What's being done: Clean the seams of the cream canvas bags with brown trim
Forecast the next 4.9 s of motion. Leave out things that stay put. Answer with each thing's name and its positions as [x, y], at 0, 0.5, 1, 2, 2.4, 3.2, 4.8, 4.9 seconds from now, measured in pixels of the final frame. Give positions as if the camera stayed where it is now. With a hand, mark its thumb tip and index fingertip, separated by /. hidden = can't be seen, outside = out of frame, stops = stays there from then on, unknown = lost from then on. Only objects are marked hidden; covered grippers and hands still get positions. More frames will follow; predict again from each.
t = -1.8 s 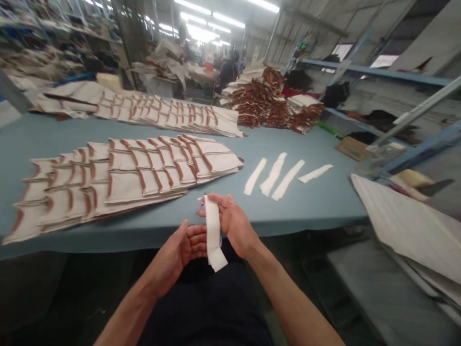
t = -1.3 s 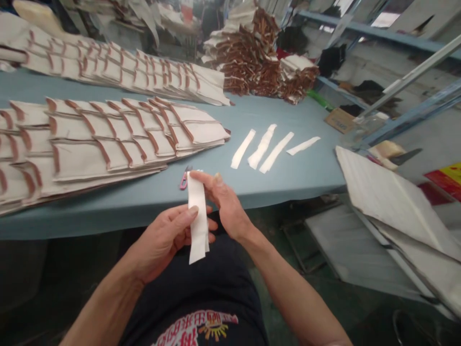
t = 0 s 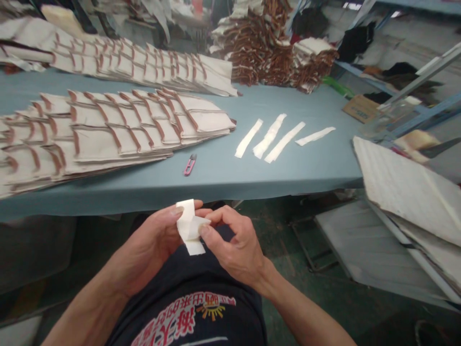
white fabric strip bunch: [189, 227] [164, 232] [130, 149] outside outside [102, 12] hidden hidden
left hand: [189, 210]/[201, 208] [171, 224]/[181, 206] [141, 137]/[157, 146] outside/[143, 19] outside/[134, 37] [120, 38]/[140, 55] unknown
right hand: [200, 227]/[202, 234] [181, 234]/[183, 252] [134, 146]/[138, 161] outside outside outside/[133, 1] unknown

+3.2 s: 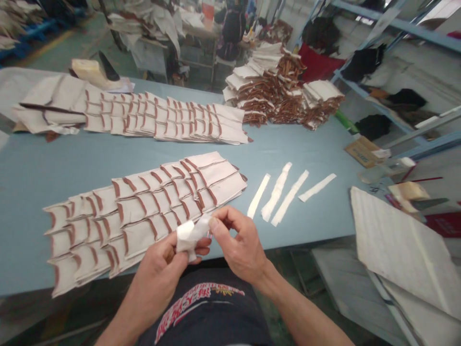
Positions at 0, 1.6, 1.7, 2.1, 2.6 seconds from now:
white fabric strip bunch: [189, 237] hidden hidden hidden [196, 225]

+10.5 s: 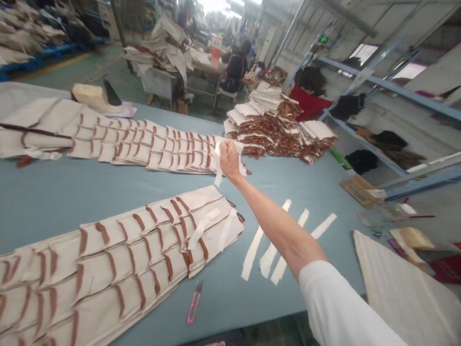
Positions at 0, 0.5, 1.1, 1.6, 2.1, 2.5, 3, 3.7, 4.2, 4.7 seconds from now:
white fabric strip: [219, 161] [197, 200] [192, 208] stops
right hand: [223, 141]/[220, 148] [175, 222]/[176, 214] [178, 282]/[166, 272] outside outside outside outside outside outside outside

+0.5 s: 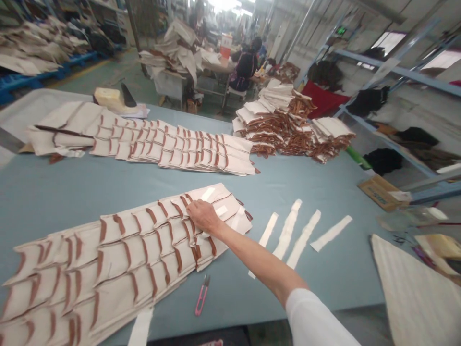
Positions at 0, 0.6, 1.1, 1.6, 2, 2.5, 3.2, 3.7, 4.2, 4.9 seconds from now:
white fabric strip bunch: hidden outside outside outside outside outside outside outside outside [162, 338]
right hand: [184, 217]/[186, 209] [188, 269]/[176, 259] outside outside outside outside outside outside outside outside

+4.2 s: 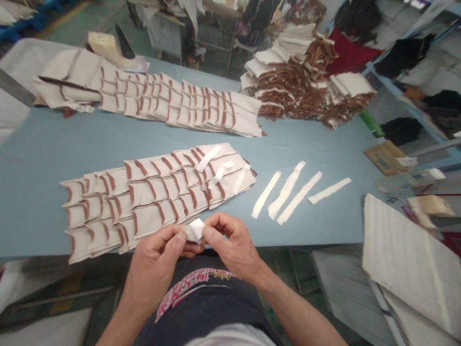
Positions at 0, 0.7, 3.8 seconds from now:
white fabric strip bunch: [194, 230] [190, 220] [138, 118]
left hand: [189, 232]/[193, 242] [191, 223]/[193, 228] [134, 105]/[129, 107]
right hand: [201, 231]/[203, 239] [182, 231]/[197, 225] [180, 167]/[174, 167]

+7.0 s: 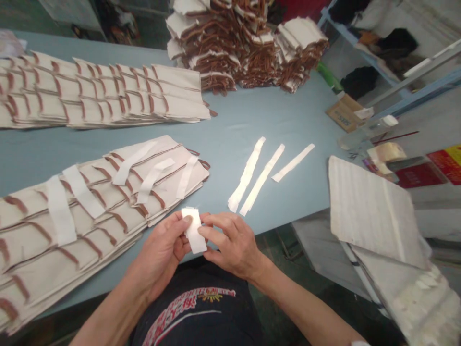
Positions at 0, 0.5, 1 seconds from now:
white fabric strip bunch: [194, 230] [130, 267] [67, 330]
left hand: [199, 216]/[197, 218] [151, 247]/[166, 245] [81, 300]/[127, 290]
right hand: [205, 239]/[196, 232] [165, 259]/[168, 276] [123, 288]/[131, 303]

